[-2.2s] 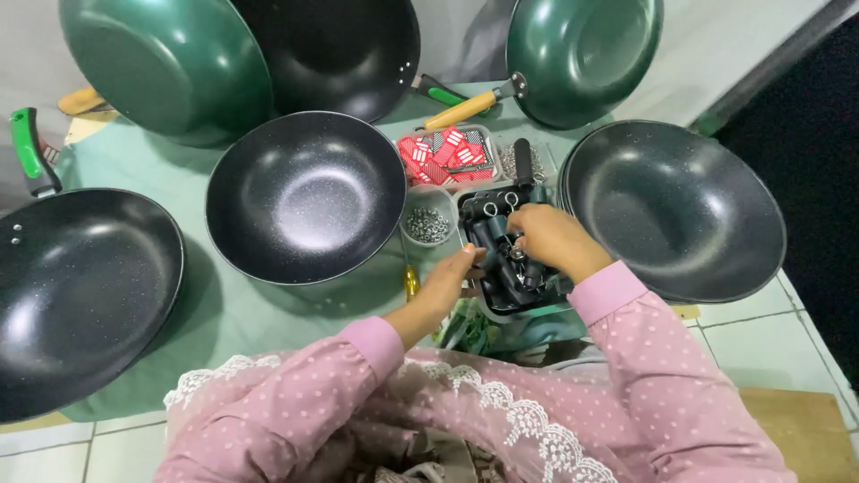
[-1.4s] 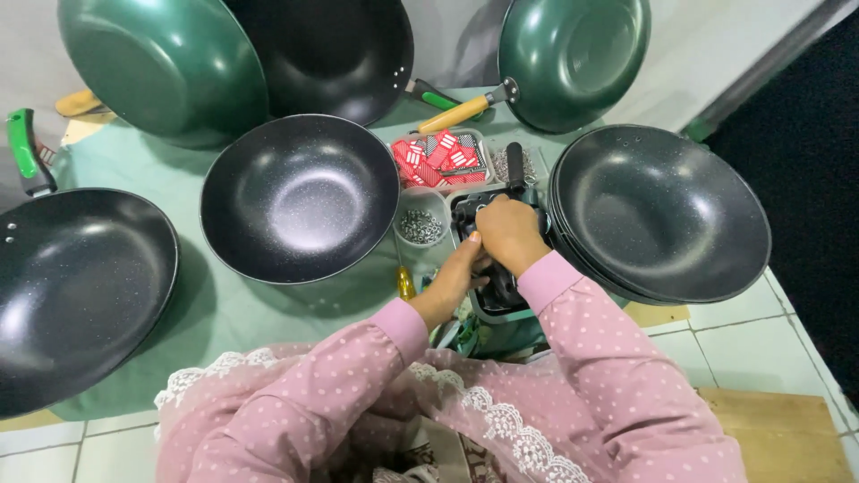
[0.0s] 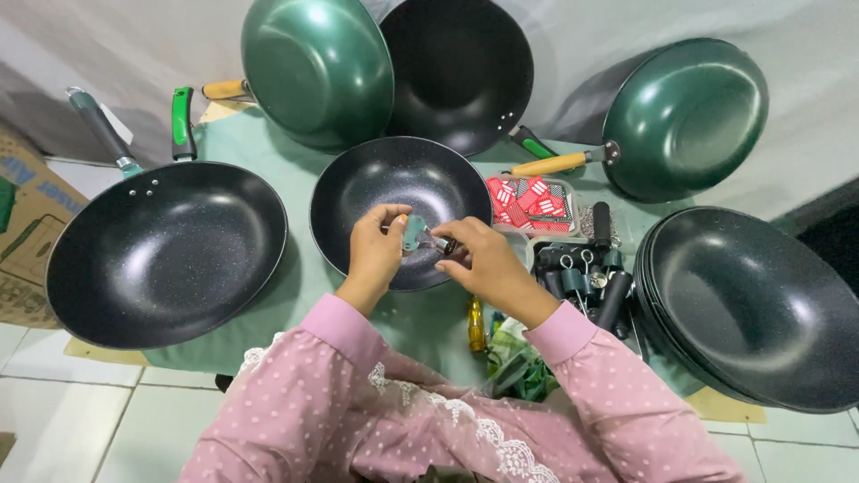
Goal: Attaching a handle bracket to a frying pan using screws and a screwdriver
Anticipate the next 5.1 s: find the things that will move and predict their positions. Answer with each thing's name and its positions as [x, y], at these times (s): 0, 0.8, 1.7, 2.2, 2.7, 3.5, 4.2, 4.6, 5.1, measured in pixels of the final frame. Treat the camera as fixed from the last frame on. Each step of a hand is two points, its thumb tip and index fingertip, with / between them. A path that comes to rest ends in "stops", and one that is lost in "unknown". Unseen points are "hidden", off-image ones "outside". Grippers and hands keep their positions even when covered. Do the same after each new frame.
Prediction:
green handleless pan with black interior: [400, 204] [400, 204] [400, 212] [400, 210] [413, 161] [391, 195] stops
metal handle bracket: [424, 237] [461, 226] [493, 210] [504, 203] [516, 195] [515, 198] [460, 226] [463, 222] [450, 233]
left hand: [402, 218]/[409, 211] [439, 238]/[447, 234] [447, 294]/[435, 277] [442, 262]/[440, 265] [424, 194]/[416, 190] [331, 193]/[343, 189] [327, 213]/[337, 221] [386, 226]/[377, 229] [407, 244]/[407, 240]
right hand: [438, 267]/[434, 234] [479, 207]/[479, 204] [507, 194]/[514, 187] [519, 188]/[531, 179] [532, 181]/[545, 174] [528, 185]/[543, 175] [479, 213]/[485, 203] [478, 205]/[484, 198] [464, 218]/[469, 206]

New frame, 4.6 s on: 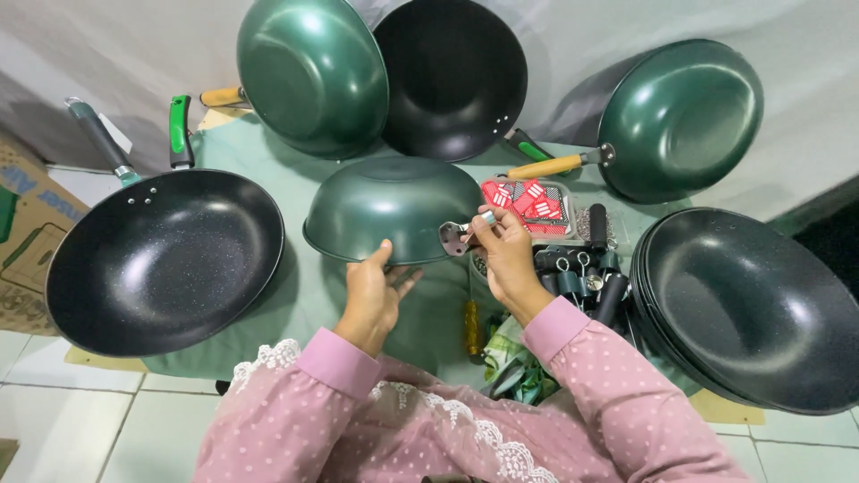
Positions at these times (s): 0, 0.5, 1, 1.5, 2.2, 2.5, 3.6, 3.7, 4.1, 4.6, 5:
metal handle bracket: [462, 233] [449, 245] [443, 232] [408, 251] [411, 259] [415, 262] [419, 265] [420, 265] [431, 248] [437, 243] [420, 261]
left hand: [384, 241]/[375, 242] [406, 257]/[406, 252] [396, 255]/[402, 254] [403, 255]/[402, 262] [400, 254]/[402, 256] [405, 254]/[407, 257] [406, 262]/[408, 262] [406, 262]/[409, 261] [403, 259]/[406, 259] stops
right hand: [476, 217]/[482, 209] [462, 230]/[468, 217] [448, 241]/[460, 222] [420, 273]/[405, 264] [428, 274]/[431, 274] [427, 295]/[429, 266] [417, 304]/[418, 286] [419, 302]/[420, 286] [431, 282]/[432, 264] [438, 278]/[443, 262] [420, 298]/[423, 282]

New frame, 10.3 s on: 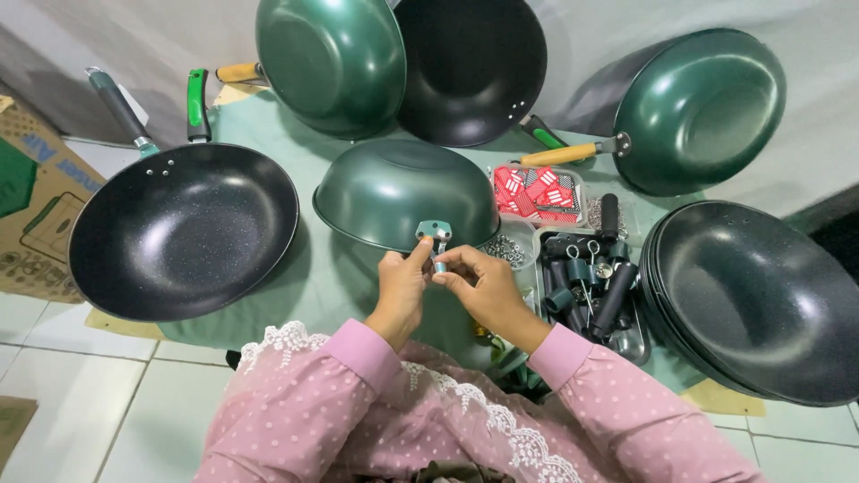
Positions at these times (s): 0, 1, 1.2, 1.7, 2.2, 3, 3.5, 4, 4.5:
small silver screw: hidden hidden hidden hidden hidden hidden hidden [505, 186] [452, 188]
right hand: [437, 276]/[438, 263] [527, 202]/[522, 197] [535, 201]/[531, 194] [518, 232]/[517, 229] [517, 238]/[512, 238] [508, 253]/[509, 248] [508, 249]/[510, 242] [508, 191]/[509, 185] [459, 190]/[459, 182]

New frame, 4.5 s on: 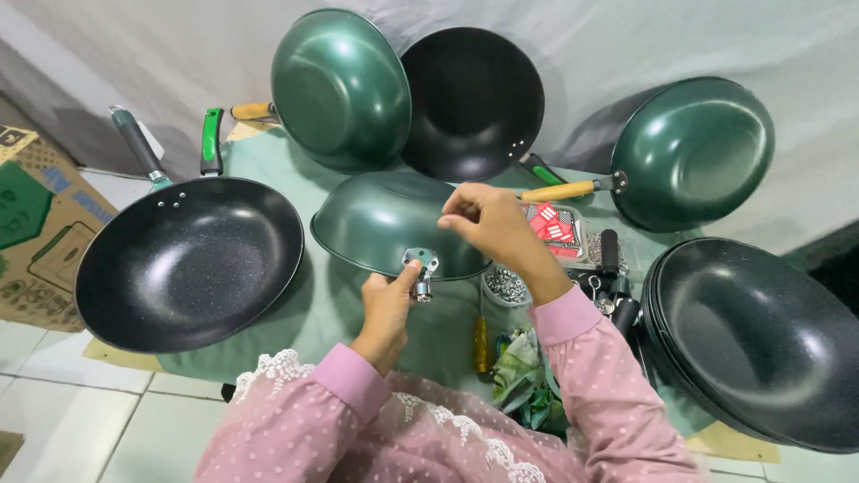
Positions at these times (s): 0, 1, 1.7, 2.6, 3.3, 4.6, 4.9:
small silver screw: [440, 223] [422, 251] [449, 224] [424, 252] [423, 255] [433, 233] [422, 250]
right hand: [447, 225]/[448, 217] [427, 257]/[434, 248] [454, 230]/[456, 224] [429, 257]/[433, 250] [429, 259]/[434, 253] [438, 234]/[438, 232] [428, 252]/[431, 247]

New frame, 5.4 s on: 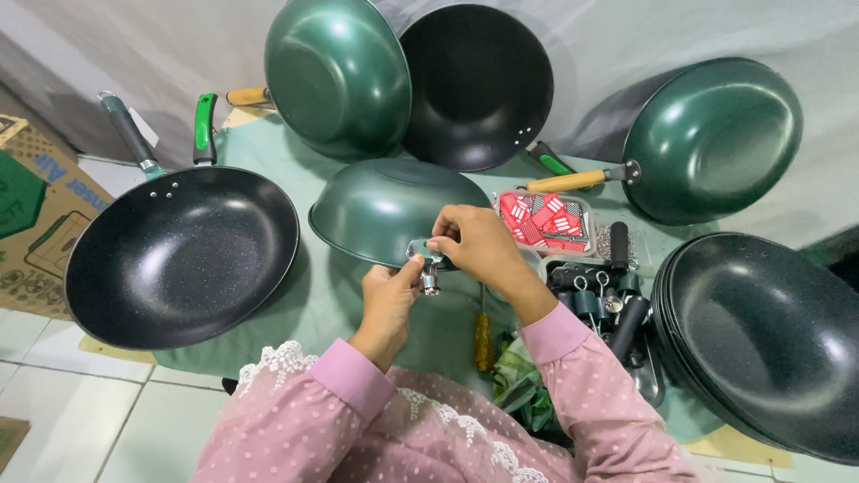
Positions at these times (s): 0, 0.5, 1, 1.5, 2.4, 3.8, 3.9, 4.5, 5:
small silver screw: [428, 244] [430, 244] [433, 249] [432, 250] [432, 253] [432, 247] [432, 246] [432, 247] [435, 284]
right hand: [435, 249]/[440, 241] [436, 249]/[441, 242] [438, 254]/[442, 246] [438, 256]/[440, 243] [439, 257]/[444, 250] [439, 253]/[445, 245] [440, 250]/[446, 243] [438, 251]/[442, 244] [439, 293]/[434, 280]

